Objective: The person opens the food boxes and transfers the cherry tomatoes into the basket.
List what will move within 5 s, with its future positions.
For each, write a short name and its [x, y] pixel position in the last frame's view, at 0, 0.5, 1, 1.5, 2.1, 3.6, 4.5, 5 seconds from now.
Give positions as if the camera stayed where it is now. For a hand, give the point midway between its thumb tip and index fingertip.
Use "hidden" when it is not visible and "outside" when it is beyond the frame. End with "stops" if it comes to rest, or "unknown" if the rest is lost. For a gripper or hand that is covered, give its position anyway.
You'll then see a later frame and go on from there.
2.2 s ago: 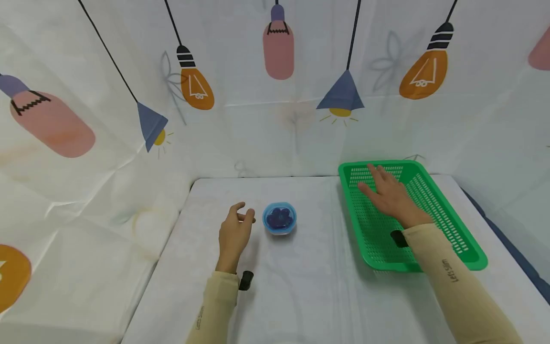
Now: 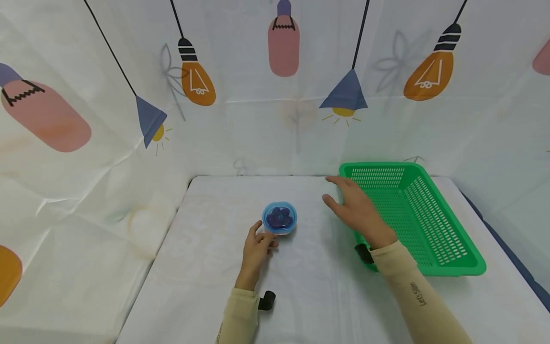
right hand: [328, 189] [303, 201] [293, 217] [288, 230] [288, 232] [287, 235] [287, 230] [286, 227]

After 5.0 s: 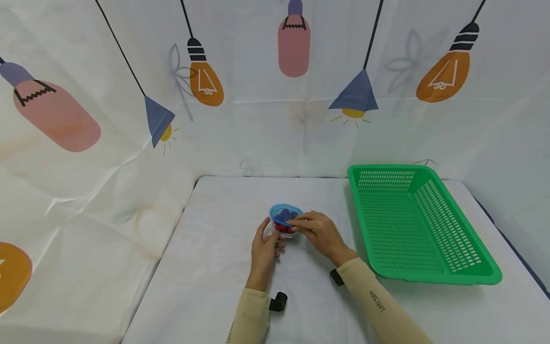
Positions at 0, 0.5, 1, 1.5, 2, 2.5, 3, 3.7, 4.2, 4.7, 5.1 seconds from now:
blue plastic lid: [286, 214] [286, 213] [286, 211] [288, 203] [293, 195] [294, 186] [296, 184] [299, 189] [298, 197] stops
right hand: [293, 230] [293, 226] [295, 219] [298, 209] [304, 195] [311, 183] [315, 184] [314, 197] [311, 204] stops

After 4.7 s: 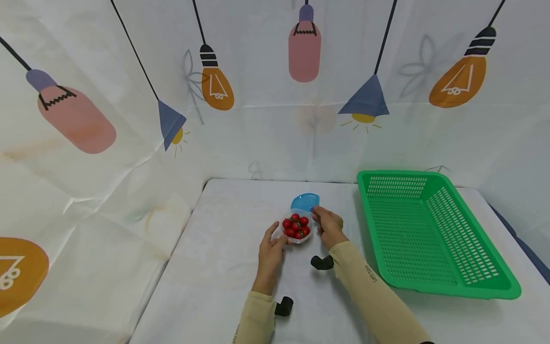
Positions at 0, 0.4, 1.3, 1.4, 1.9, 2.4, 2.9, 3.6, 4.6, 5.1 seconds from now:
right hand: [319, 208] [319, 209] [319, 212] [320, 211] [317, 206] [304, 208] [295, 220] [296, 227] stops

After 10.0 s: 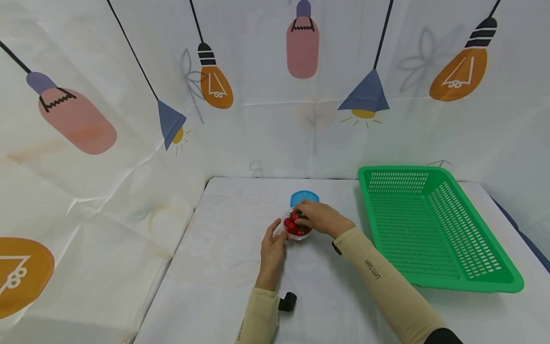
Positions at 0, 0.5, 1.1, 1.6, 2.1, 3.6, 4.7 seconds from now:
red cherry tomato: [296, 216] [297, 210] [301, 196] [308, 188] [322, 178] [368, 166] [377, 189]
right hand: [297, 222] [297, 215] [300, 198] [307, 189] [324, 178] [370, 166] [381, 190]

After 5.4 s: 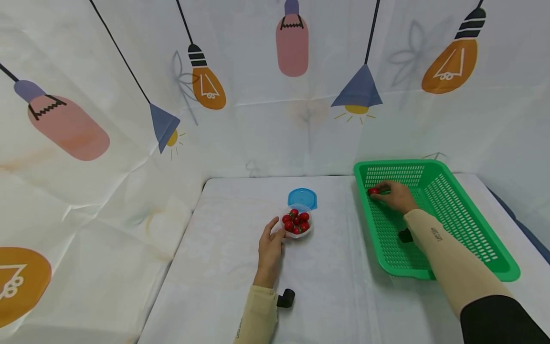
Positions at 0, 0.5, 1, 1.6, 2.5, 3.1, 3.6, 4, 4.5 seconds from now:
right hand: [377, 194] [378, 193] [378, 194] [380, 182] [365, 164] [345, 158] [331, 160] [321, 169] [305, 182]

